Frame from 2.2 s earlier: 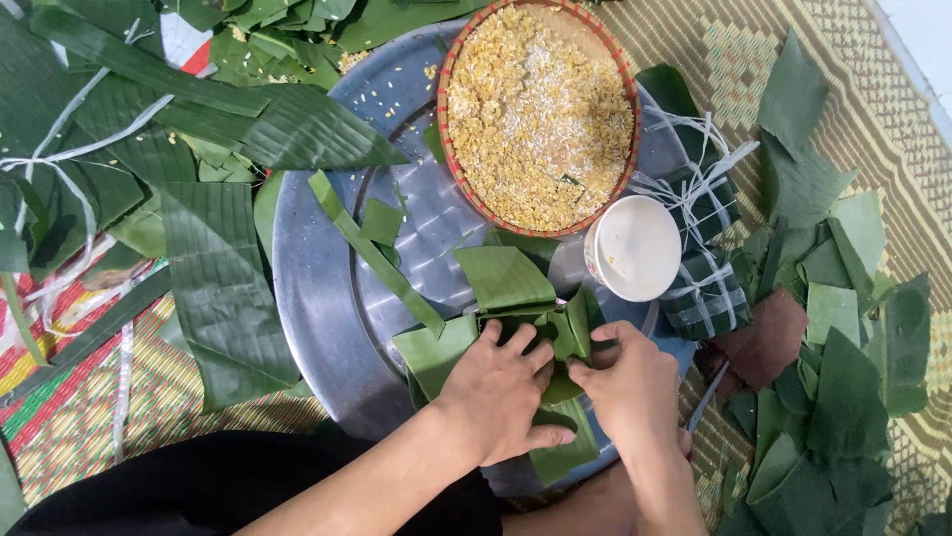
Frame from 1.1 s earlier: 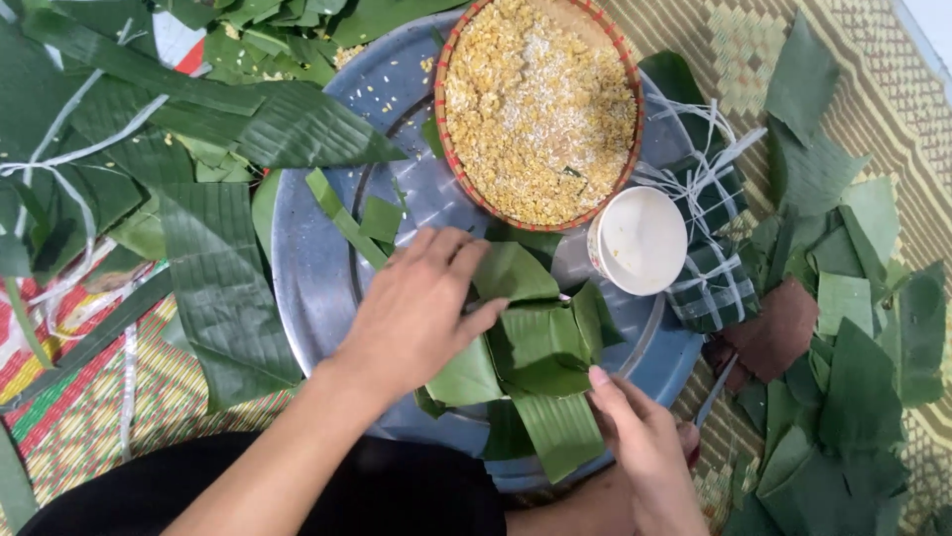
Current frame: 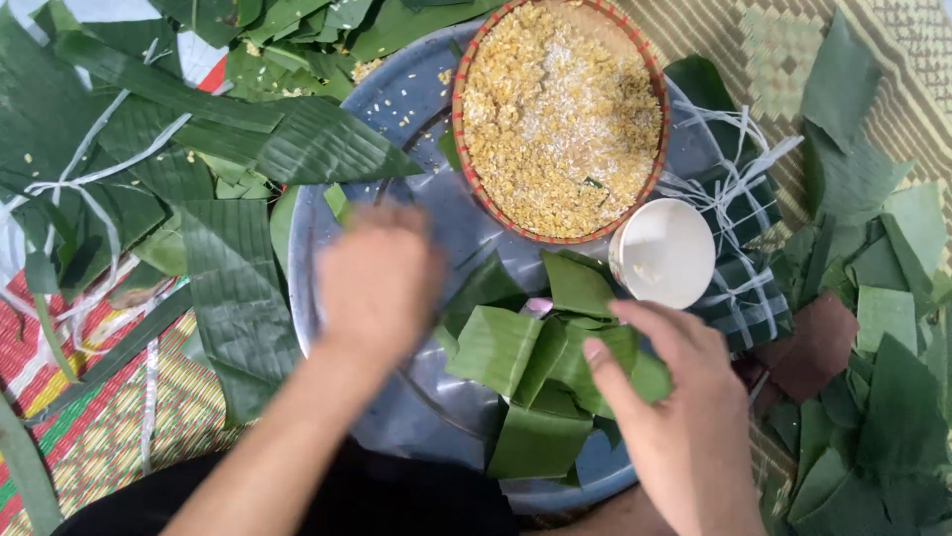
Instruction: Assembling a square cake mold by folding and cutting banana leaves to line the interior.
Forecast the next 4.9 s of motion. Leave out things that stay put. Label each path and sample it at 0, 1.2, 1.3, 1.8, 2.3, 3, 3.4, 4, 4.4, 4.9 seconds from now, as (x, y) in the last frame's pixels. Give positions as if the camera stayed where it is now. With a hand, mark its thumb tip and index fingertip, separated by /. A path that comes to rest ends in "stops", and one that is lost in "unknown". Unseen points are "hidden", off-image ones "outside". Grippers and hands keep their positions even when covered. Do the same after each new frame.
small rectangular banana leaf piece: hidden (597, 393) (602, 398) (640, 410) (656, 416) (626, 427) (612, 416) (590, 413) (596, 411) (575, 406)
left hand: (412, 252)/(401, 236) (604, 402)/(586, 392) (606, 401)/(582, 395) (585, 347)/(580, 340) (557, 425)/(548, 419) (438, 251)/(453, 229) (550, 426)/(545, 419) (528, 401)/(531, 396) (534, 395)/(533, 389) (533, 394)/(532, 391)
right hand: (585, 358)/(611, 312) (601, 431)/(594, 409) (612, 433)/(601, 414) (664, 428)/(658, 422) (677, 428)/(668, 425) (645, 432)/(637, 439) (634, 417)/(628, 442) (614, 410)/(606, 435) (613, 411)/(607, 431) (590, 403)/(587, 425)

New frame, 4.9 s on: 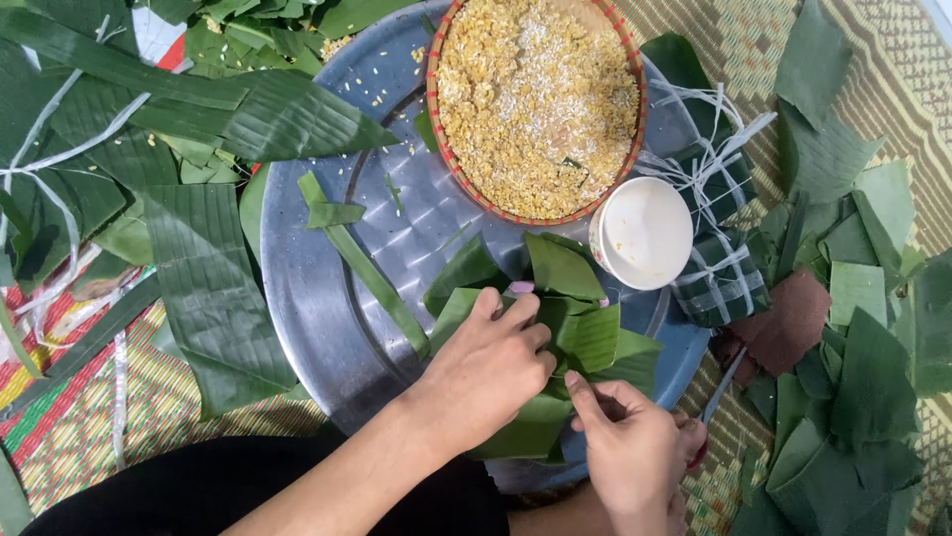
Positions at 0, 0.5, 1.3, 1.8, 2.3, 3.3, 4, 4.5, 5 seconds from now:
square mold lined with banana leaves: (555, 339) (555, 338) (554, 340) (555, 340) (552, 341) (546, 334) (527, 349) (524, 342) (556, 386)
small banana leaf patch: (424, 130) (424, 130) (424, 130) (424, 130) (424, 130) (424, 130) (424, 130) (480, 230) (558, 368)
left hand: (519, 376)/(519, 373) (521, 376)/(524, 373) (529, 375)/(528, 373) (541, 345)/(525, 343) (517, 306)/(521, 288) (507, 299)/(515, 277) (391, 151)/(376, 114) (412, 123)/(401, 120) (543, 380)/(559, 371)
right hand: (577, 383)/(575, 405) (576, 389)/(580, 401) (567, 389)/(593, 411) (618, 395)/(632, 410) (580, 403)/(580, 401) (584, 383)/(579, 373) (589, 360)/(582, 338) (588, 362)/(577, 345) (587, 418)/(590, 363)

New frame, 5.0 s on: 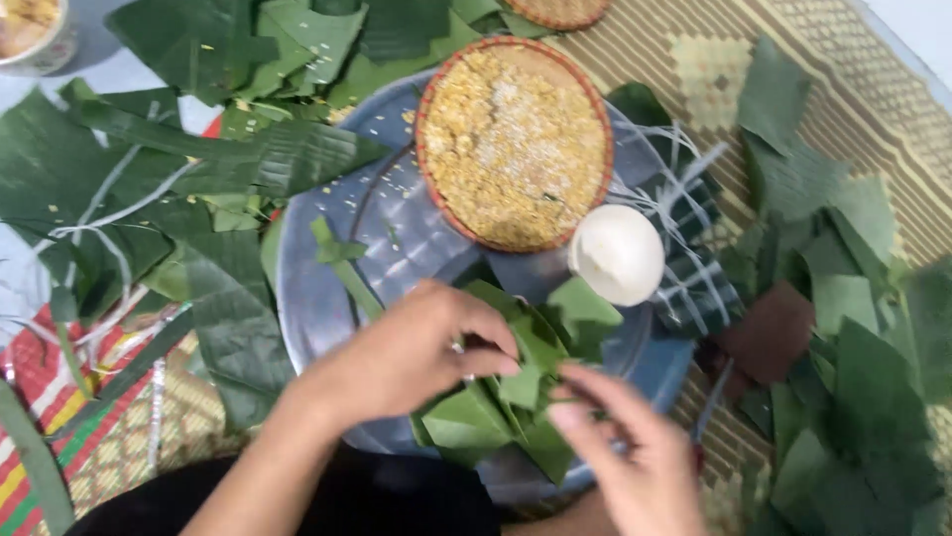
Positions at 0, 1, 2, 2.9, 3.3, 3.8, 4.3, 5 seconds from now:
square mold lined with banana leaves: (513, 380) (523, 369) (526, 367) stops
small banana leaf patch: (528, 375) (547, 445) (553, 445) (544, 439) (541, 436) (530, 416) (533, 419) hidden
left hand: (502, 375)/(516, 367) (493, 392)/(492, 391) (517, 433)/(513, 418) (510, 418)/(500, 411) (509, 404)/(502, 402) (509, 400)/(503, 394) stops
right hand: (560, 422)/(563, 374) (568, 444)/(558, 472) (575, 446)/(563, 463) (565, 441)/(555, 467) (560, 442)/(552, 466) (541, 421)/(522, 444) (553, 428)/(537, 425) (559, 445)/(554, 416)

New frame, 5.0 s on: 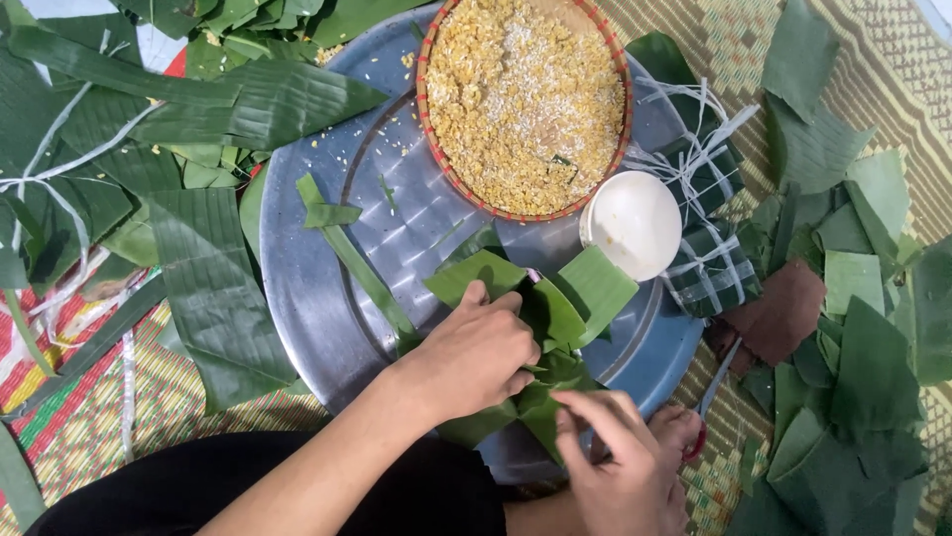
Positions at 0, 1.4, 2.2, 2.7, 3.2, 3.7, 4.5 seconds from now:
square mold lined with banana leaves: (535, 342) (531, 339) (533, 339) (530, 342) (530, 341) (525, 339) (516, 338)
left hand: (514, 382)/(509, 371) (512, 382)/(501, 374) (478, 409)/(477, 389) (479, 407)/(472, 396) (504, 441)/(498, 397) (466, 322)/(455, 305) (459, 323)/(449, 307)
right hand: (564, 427)/(560, 398) (520, 406)/(538, 412) (542, 413)/(542, 391) (540, 423)/(531, 409) (557, 405)/(551, 383) (533, 383)/(525, 333) (515, 377)/(501, 321)

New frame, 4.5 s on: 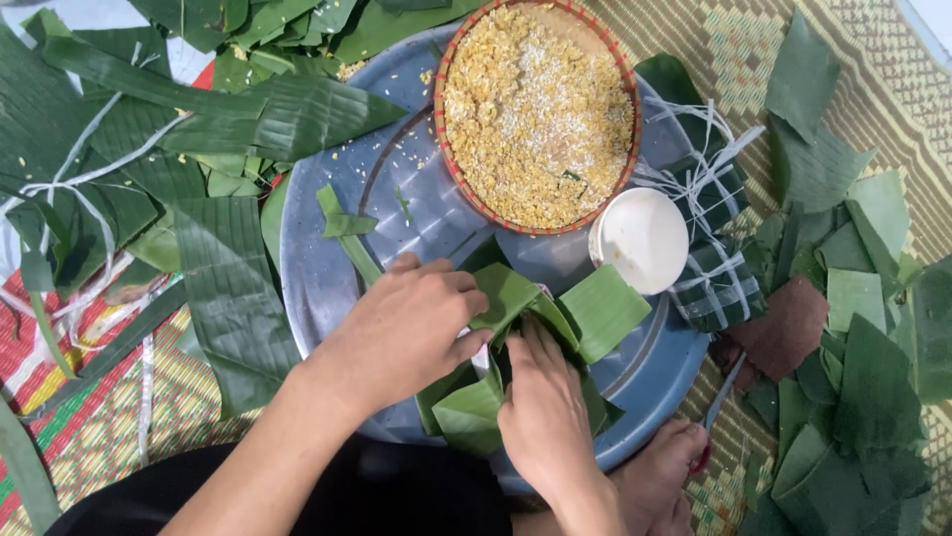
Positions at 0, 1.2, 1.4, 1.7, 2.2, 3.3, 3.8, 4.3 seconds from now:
left hand: (473, 338)/(463, 323) (509, 330)/(508, 304) (515, 356)/(521, 342) (510, 359)/(509, 359) (505, 356)/(499, 362) (497, 337)/(489, 304) (491, 332)/(487, 323) (488, 321)/(492, 324)
right hand: (525, 393)/(512, 336) (555, 349)/(559, 335) (555, 363)/(557, 344) (559, 320)/(558, 307) (554, 313)/(553, 302) (576, 340)/(594, 326) (551, 311)/(557, 289) (548, 305)/(555, 302)

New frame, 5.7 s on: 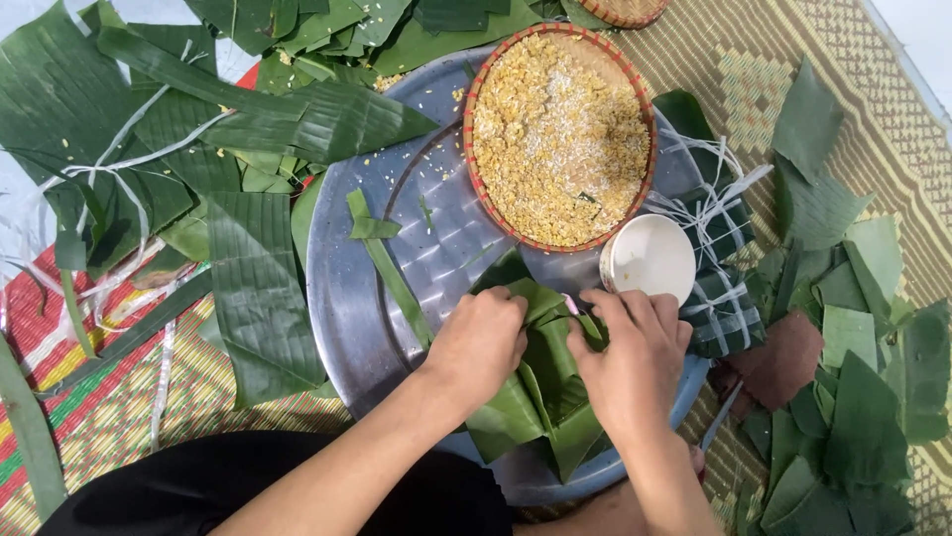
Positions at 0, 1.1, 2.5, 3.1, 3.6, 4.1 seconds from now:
left hand: (512, 331)/(512, 322) (516, 331)/(514, 323) (514, 336)/(510, 330) (534, 337)/(524, 297) (511, 332)/(469, 314) (544, 319)/(538, 280)
right hand: (573, 328)/(580, 301) (556, 319)/(567, 316) (591, 343)/(590, 328) (640, 373)/(685, 367) (577, 366)/(588, 348) (592, 336)/(590, 334)

